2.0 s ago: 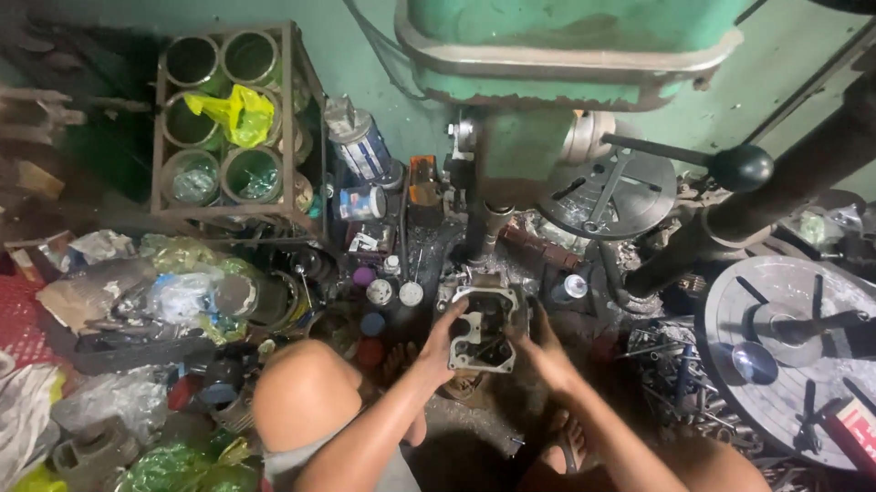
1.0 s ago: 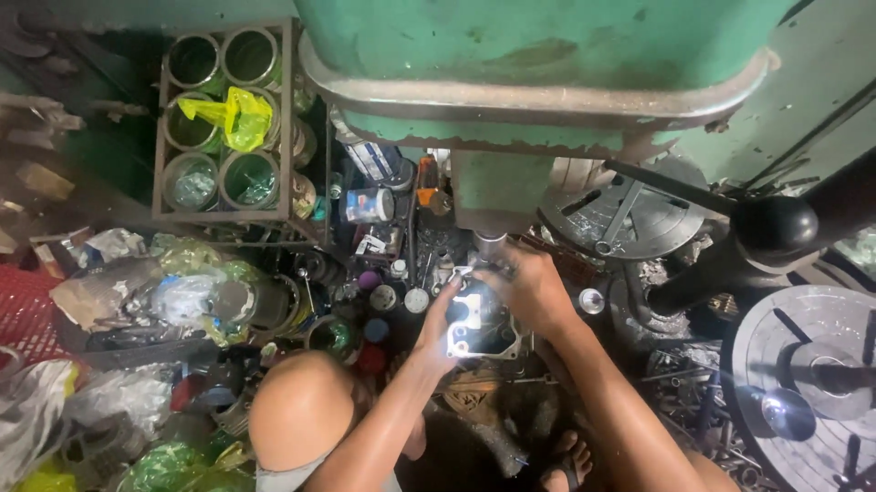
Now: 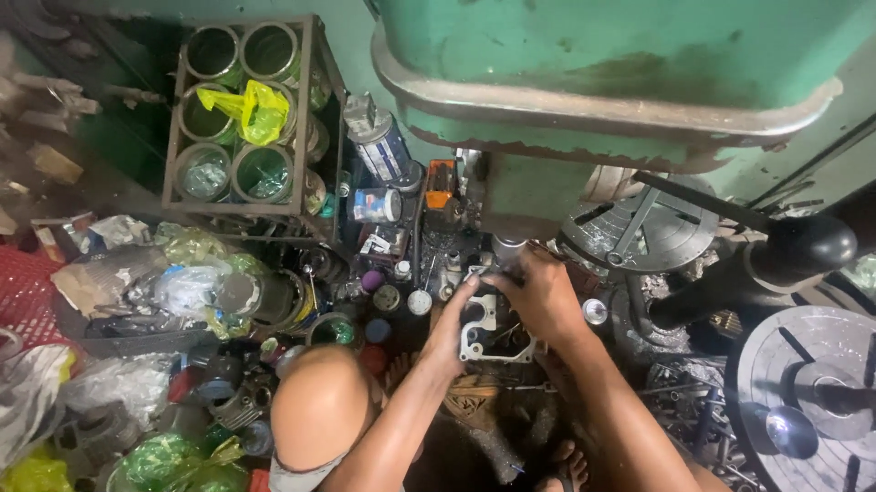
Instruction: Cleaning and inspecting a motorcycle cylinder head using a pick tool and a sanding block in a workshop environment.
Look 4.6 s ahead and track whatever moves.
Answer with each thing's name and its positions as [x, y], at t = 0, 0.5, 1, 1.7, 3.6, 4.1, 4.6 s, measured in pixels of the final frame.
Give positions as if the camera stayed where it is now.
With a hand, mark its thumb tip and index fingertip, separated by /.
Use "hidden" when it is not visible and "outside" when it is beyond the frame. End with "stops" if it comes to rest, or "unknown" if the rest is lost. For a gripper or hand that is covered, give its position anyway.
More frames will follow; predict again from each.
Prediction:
motorcycle cylinder head: [497, 323] [501, 322] [503, 322] [504, 318] [518, 330] [544, 323] [531, 318]
slim metal wrench: [631, 228] [631, 228] [631, 228] [631, 228] [646, 226] [435, 303] [447, 289]
left hand: [481, 281]/[471, 296] [472, 289]/[474, 304] [482, 281]/[485, 294] [493, 273]/[487, 295] [467, 293]/[509, 294] [748, 395]/[709, 335] [620, 345]/[638, 337]
right hand: [486, 284]/[504, 273] [490, 285]/[506, 281] [488, 290]/[509, 282] [605, 295]/[609, 243] [678, 226]/[652, 219] [382, 342]/[365, 326] [414, 310]/[413, 307]

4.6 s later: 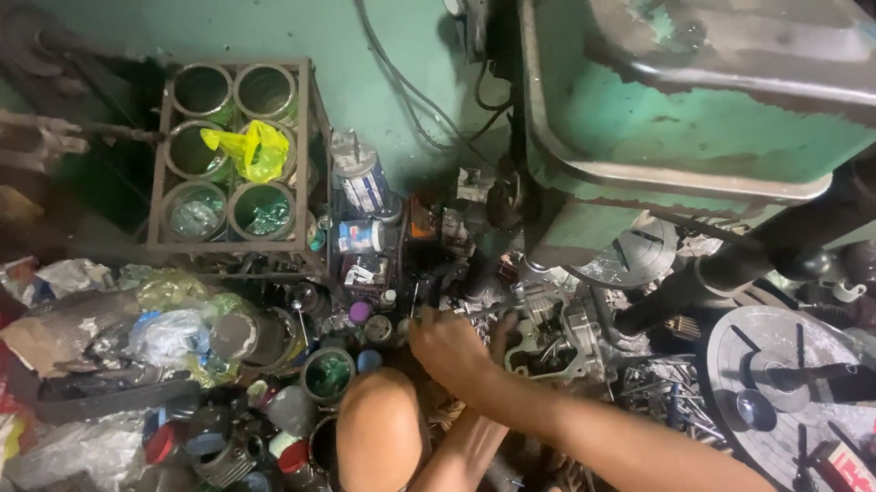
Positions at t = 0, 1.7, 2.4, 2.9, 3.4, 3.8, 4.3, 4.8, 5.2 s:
motorcycle cylinder head: [550, 338] [531, 343] [527, 344] [512, 328] stops
left hand: [636, 354]/[643, 345] [517, 318]/[509, 324] [508, 307]/[473, 316] [490, 156]/[435, 144] [499, 256]/[480, 275] [479, 262]/[471, 279] [490, 265]/[484, 279] [475, 272]/[469, 281] [481, 268]/[475, 279]
right hand: [439, 340]/[437, 337] [676, 337]/[661, 346] [544, 336]/[551, 328] [536, 326]/[538, 325] [545, 324]/[543, 332] [546, 321]/[546, 337] stops

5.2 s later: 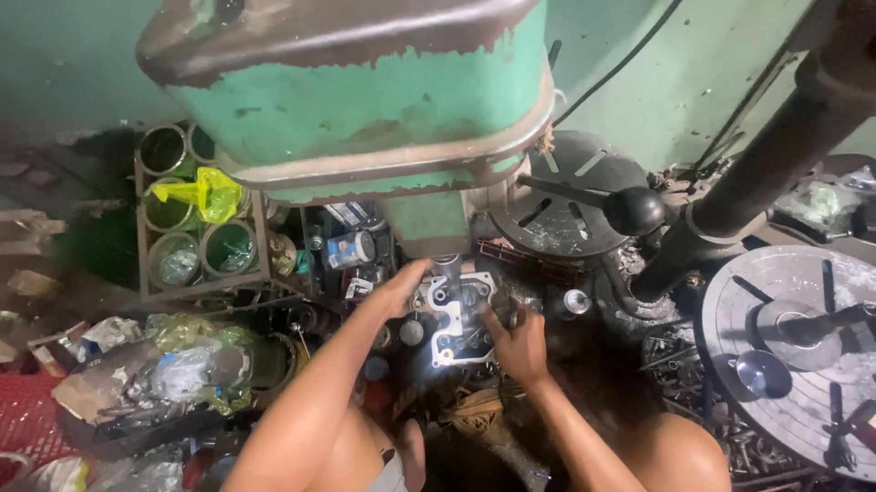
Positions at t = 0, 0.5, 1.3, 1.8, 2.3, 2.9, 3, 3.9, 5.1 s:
left hand: [432, 262]/[434, 274] [441, 261]/[442, 274] [441, 263]/[445, 276] [444, 266]/[450, 277] [445, 266]/[451, 278] [443, 262]/[447, 276] [445, 262]/[450, 275] stops

